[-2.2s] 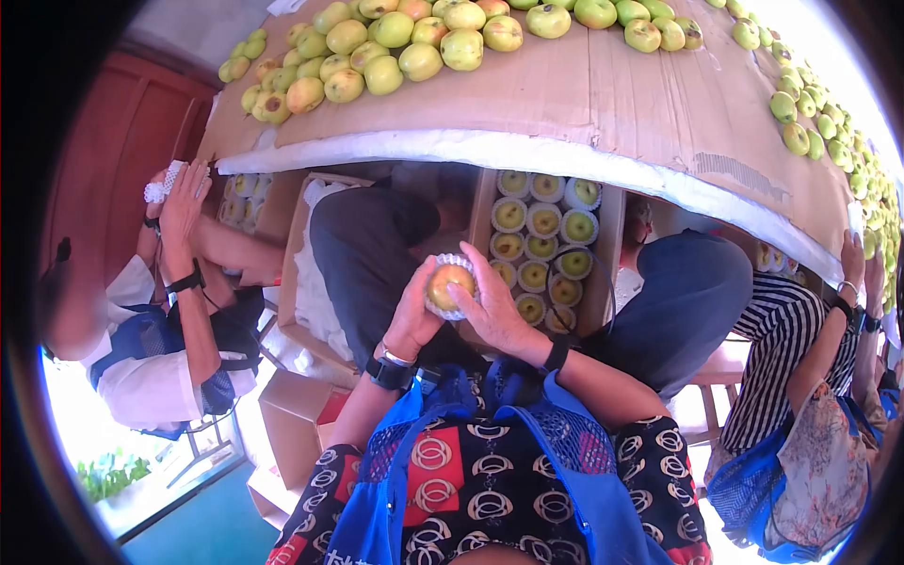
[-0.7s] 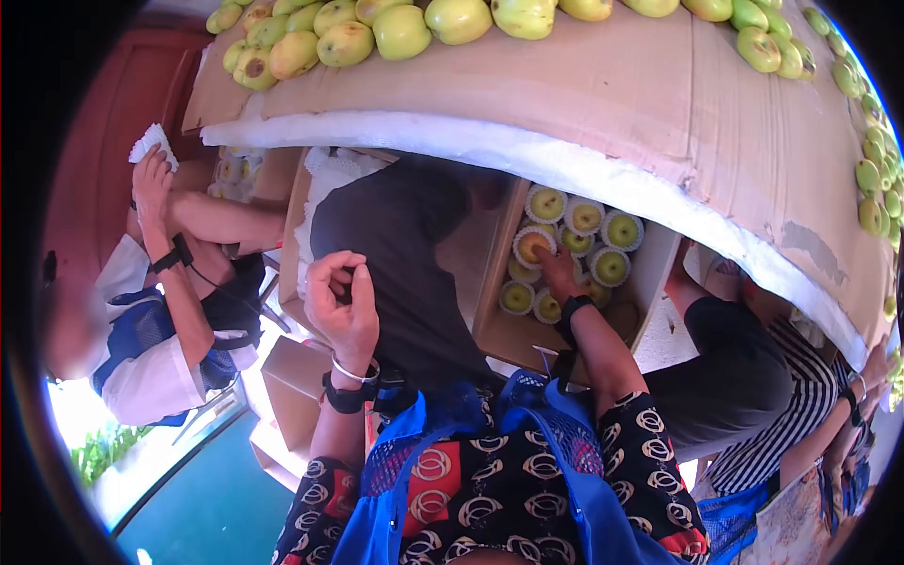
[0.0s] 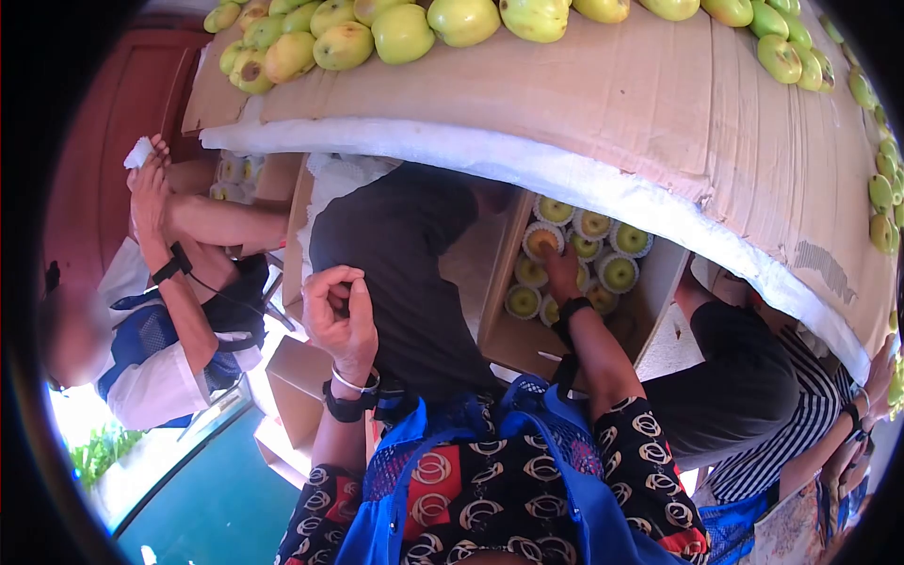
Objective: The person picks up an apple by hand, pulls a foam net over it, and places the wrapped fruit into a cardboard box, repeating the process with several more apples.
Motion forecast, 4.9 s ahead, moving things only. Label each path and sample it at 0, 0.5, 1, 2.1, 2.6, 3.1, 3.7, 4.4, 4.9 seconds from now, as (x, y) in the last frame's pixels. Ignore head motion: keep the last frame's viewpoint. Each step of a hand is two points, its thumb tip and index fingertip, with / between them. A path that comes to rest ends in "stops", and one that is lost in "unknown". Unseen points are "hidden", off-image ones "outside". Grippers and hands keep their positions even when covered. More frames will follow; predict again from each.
orange-yellow apple in foam net: (542, 242) (543, 246) (524, 281) stops
left hand: (356, 280)/(348, 271) (357, 280)/(350, 271) outside outside outside unknown
right hand: (544, 242)/(554, 237) (546, 245)/(564, 237) (521, 323)/(525, 322) (511, 356)/(502, 334) (502, 355)/(501, 333) (503, 357)/(501, 335) (508, 358)/(504, 339) (513, 371)/(506, 348) (501, 380)/(492, 350)

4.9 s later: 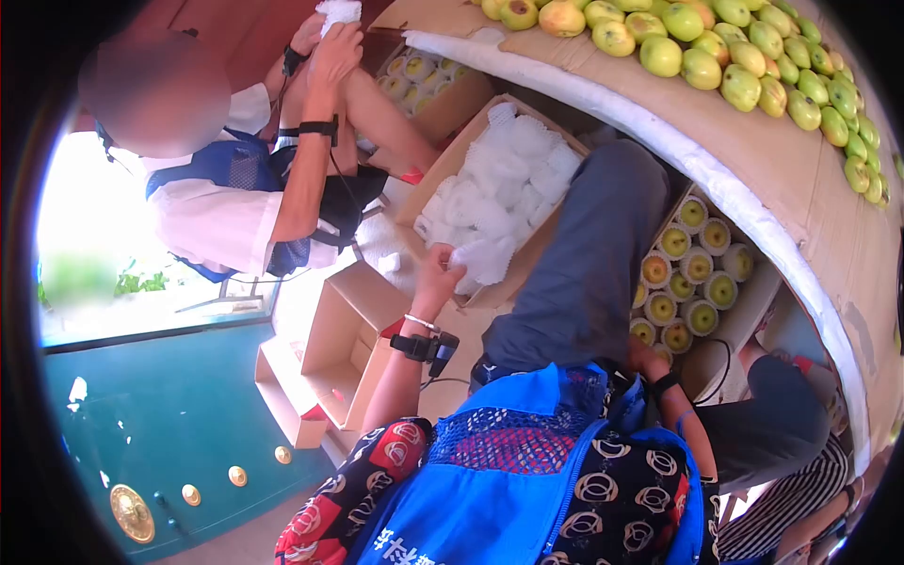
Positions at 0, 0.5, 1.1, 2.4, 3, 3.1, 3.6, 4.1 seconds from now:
white foam net: (483, 260) (530, 241) (707, 283) (705, 257) (705, 258) (704, 259) (722, 253) (720, 253)
left hand: (461, 266)/(456, 255) (508, 243)/(511, 175) (699, 276)/(716, 247) (699, 250)/(701, 241) (699, 250)/(698, 230) (695, 252)/(694, 232) (704, 257)/(712, 228) (714, 273)/(720, 253)
right hand: (599, 361)/(597, 334) (650, 313)/(647, 303) (712, 305)/(706, 292) (711, 269)/(719, 252) (723, 265)/(732, 259) (722, 270)/(731, 263) (700, 289)/(725, 250) (714, 296)/(732, 250)

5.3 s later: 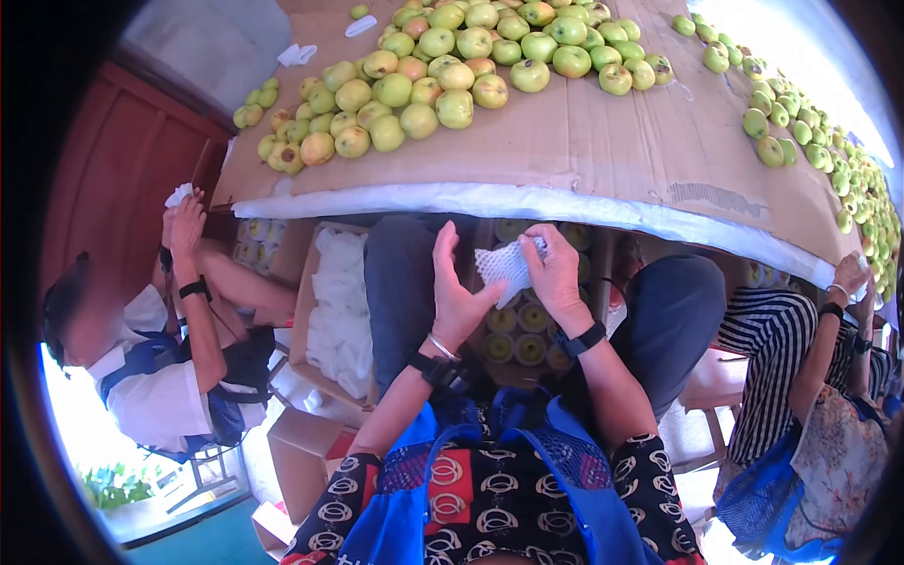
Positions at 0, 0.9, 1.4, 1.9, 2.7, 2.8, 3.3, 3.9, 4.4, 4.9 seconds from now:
yellow-green apple: (616, 79) (616, 79) (616, 79) (615, 78) (582, 185) (585, 203) (556, 257) (538, 249) (508, 276) (526, 260)
white foam net: (507, 267) (516, 289) (512, 259) (508, 259) (476, 248) (471, 250) (487, 274) (499, 251) (489, 246) (487, 258)
left hand: (502, 280)/(450, 229) (519, 321)/(517, 314) (497, 281)/(510, 279) (498, 271)/(494, 264) (462, 256)/(455, 246) (453, 255)/(451, 243) (470, 269)/(464, 259) (460, 259)/(460, 244) (480, 266)/(485, 258) (479, 268)/(484, 256)
right hand: (526, 241)/(531, 237) (503, 254)/(520, 258) (514, 213)/(524, 205) (603, 87)/(633, 67) (595, 199)/(593, 162) (595, 216)/(587, 176) (579, 252)/(540, 230) (536, 255)/(534, 234) (505, 295)/(510, 260) (543, 254)/(514, 243)

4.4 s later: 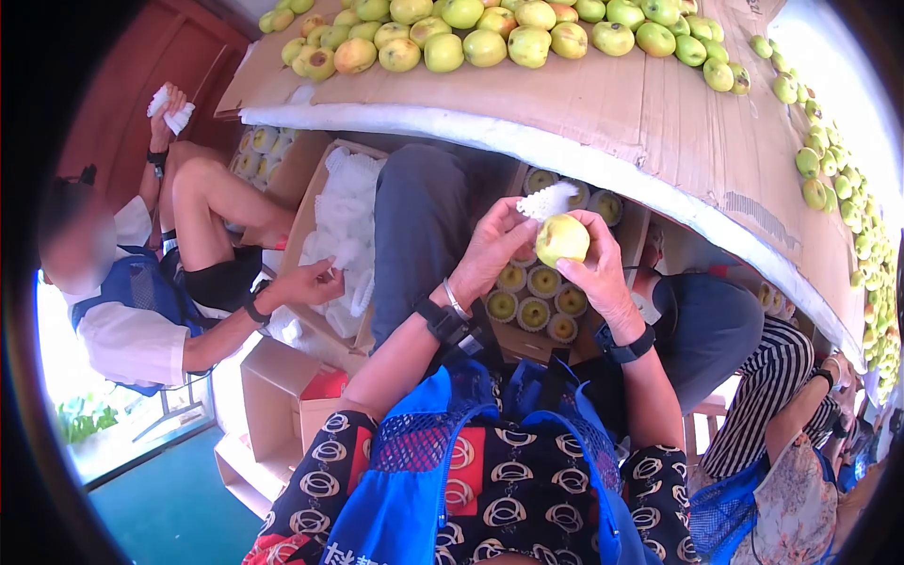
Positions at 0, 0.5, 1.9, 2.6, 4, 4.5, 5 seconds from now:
yellow-green apple: (562, 240) (585, 228) (573, 220) (547, 220) (538, 213) (526, 213) (540, 222)
white foam net: (547, 202) (541, 215) (543, 203) (544, 225) (536, 201) (529, 202) (540, 206)
left hand: (531, 221)/(535, 213) (527, 223)/(533, 211) (538, 241)/(535, 236) (538, 233)/(525, 217) (539, 230)/(522, 188) (531, 228)/(516, 191) (527, 235)/(526, 202)
right hand: (558, 261)/(567, 223) (610, 227)/(574, 206) (547, 244)/(586, 200) (577, 217)/(568, 213) (564, 219)/(567, 210) (546, 237)/(550, 227) (535, 251)/(566, 211)

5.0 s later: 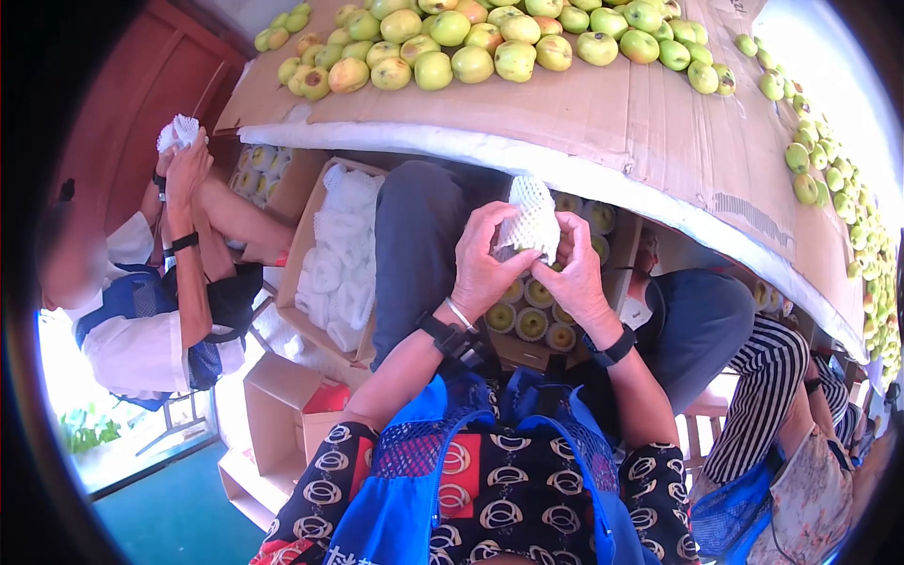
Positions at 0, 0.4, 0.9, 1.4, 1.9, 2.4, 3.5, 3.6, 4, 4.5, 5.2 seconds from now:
yellow-green apple: (530, 233) (545, 233) (552, 233) (528, 255) (520, 249) (506, 256) (515, 253) (514, 253) (511, 249) (518, 252) (511, 247)
white foam net: (530, 218) (542, 216) (540, 224) (517, 255) (524, 252) (506, 253) stops
left hand: (519, 246)/(515, 215) (515, 242)/(518, 233) (533, 271)/(533, 251) (475, 204)/(510, 204) (488, 217)/(510, 215) (478, 218)/(509, 215) (487, 219)/(513, 216) (487, 219)/(514, 216) (481, 213)/(512, 217) (509, 230)/(520, 229) (491, 221)/(525, 211)
right hand: (527, 261)/(556, 221) (534, 253)/(563, 205) (543, 250)/(554, 211) (528, 278)/(528, 226) (534, 266)/(531, 229) (533, 251)/(530, 234) (524, 274)/(535, 250) (524, 276)/(534, 252) (533, 265)/(544, 228) (517, 265)/(528, 223) (550, 243)/(543, 234)

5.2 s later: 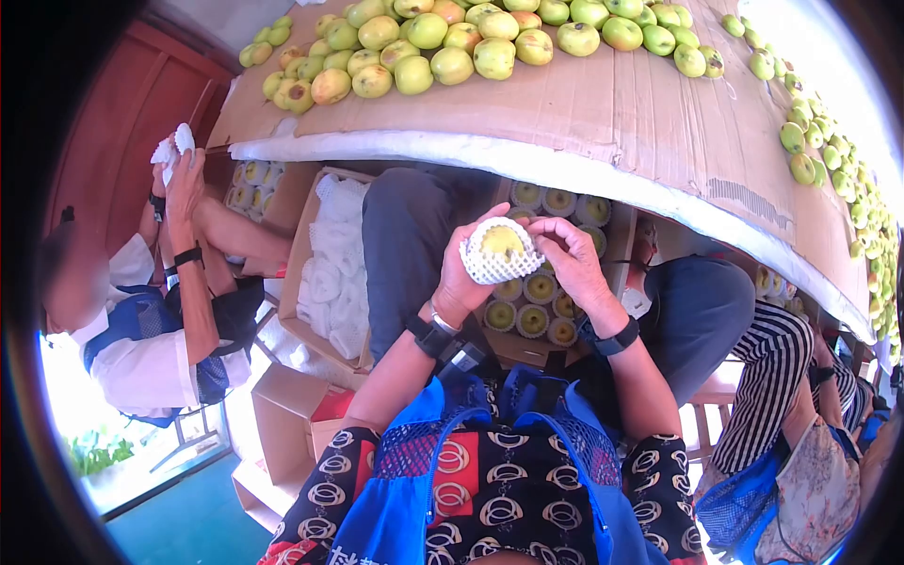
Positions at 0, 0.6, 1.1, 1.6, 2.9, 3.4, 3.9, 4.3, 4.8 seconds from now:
yellow-green apple: (500, 247) (496, 242) (491, 233) (519, 255) (473, 301) (494, 295) (548, 282) (547, 272) (549, 261)
white foam net: (500, 254) (497, 247) (488, 240) (515, 255) (473, 304) (494, 297) (548, 283) (546, 273) (549, 262)
left hand: (477, 222)/(511, 210) (468, 221)/(495, 222) (460, 219)/(490, 208) (496, 231)/(521, 226) (477, 295)/(481, 278) (499, 291)/(498, 273) (493, 276)/(487, 263) (507, 287)/(508, 270) (509, 293)/(516, 278)
right hand: (539, 241)/(531, 232) (511, 262)/(522, 239) (499, 287)/(506, 271) (498, 285)/(538, 211) (493, 312)/(504, 283) (503, 297)/(499, 287) (547, 278)/(552, 283) (537, 272)/(542, 272) (536, 273)/(546, 263)

